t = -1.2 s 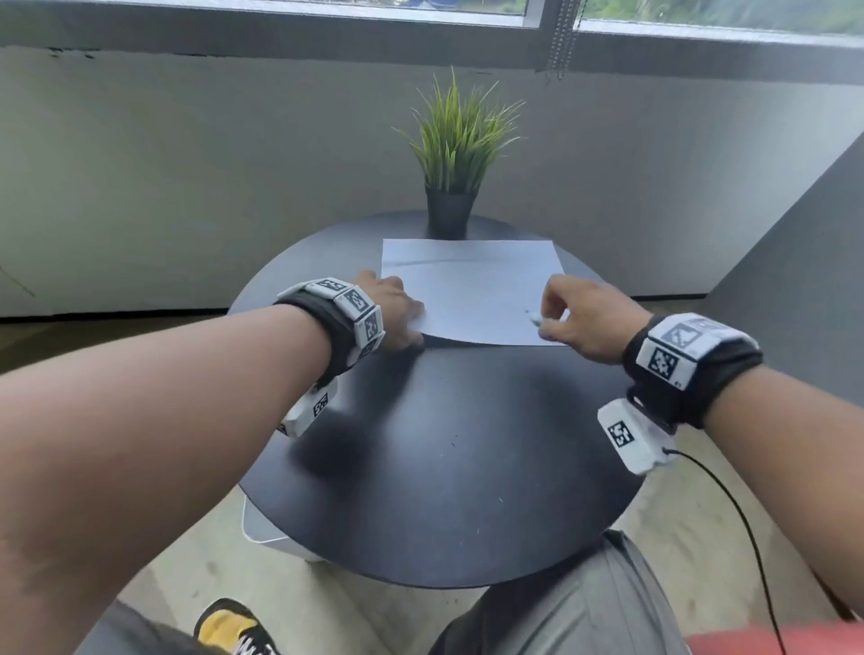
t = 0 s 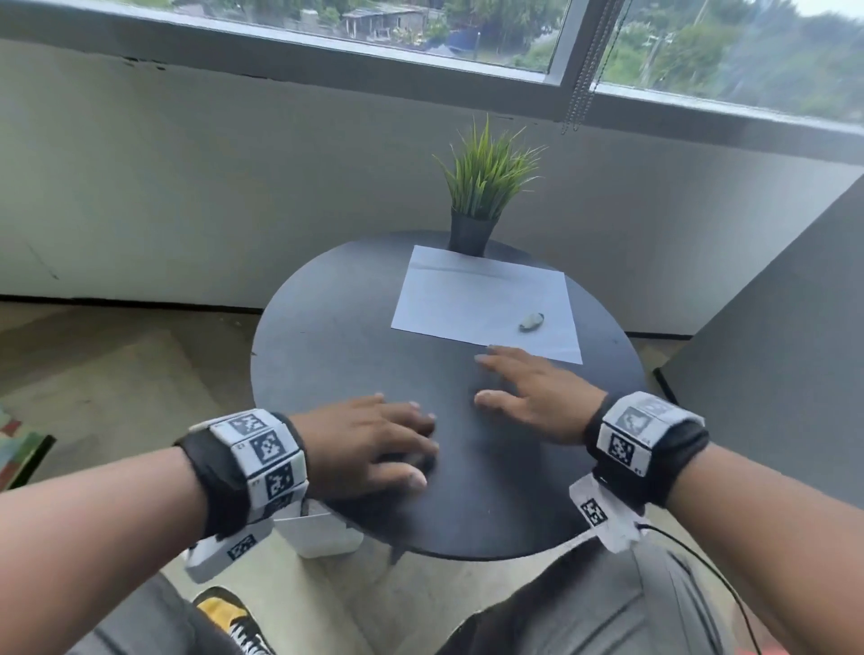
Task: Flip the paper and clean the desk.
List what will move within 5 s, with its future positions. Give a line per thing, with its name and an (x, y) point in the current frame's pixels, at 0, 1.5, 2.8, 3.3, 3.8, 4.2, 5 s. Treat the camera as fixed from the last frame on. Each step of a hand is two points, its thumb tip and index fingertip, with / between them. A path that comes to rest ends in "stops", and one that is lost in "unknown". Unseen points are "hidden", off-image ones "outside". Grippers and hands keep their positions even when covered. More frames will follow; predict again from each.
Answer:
white waste bin: (320, 532) (320, 532) (306, 529) (300, 551) (291, 546) (287, 538) (269, 532)
left hand: (431, 482)/(435, 442) (428, 448)/(393, 389) (285, 505)/(263, 499) (231, 540)/(222, 541) (215, 545)/(211, 551) (213, 544)/(210, 563) (211, 537)/(210, 563)
right hand: (475, 401)/(475, 363) (545, 427)/(575, 399) (506, 477)/(554, 440) (429, 476)/(483, 422) (357, 462)/(402, 408) (331, 442)/(356, 391) (245, 575)/(288, 485)

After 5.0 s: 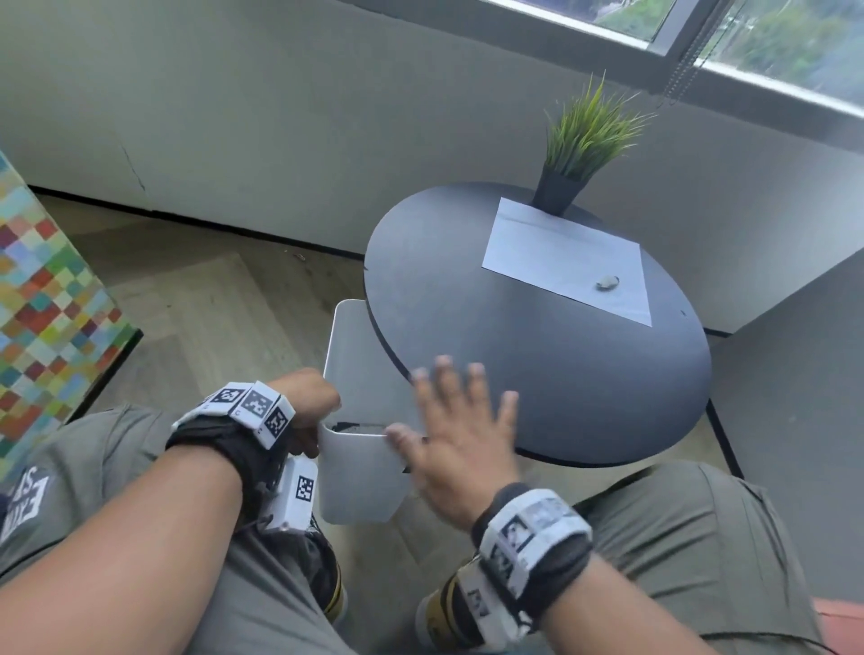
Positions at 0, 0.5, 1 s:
right hand: (392, 425)/(411, 373) (364, 381)/(393, 337) (372, 449)/(344, 433)

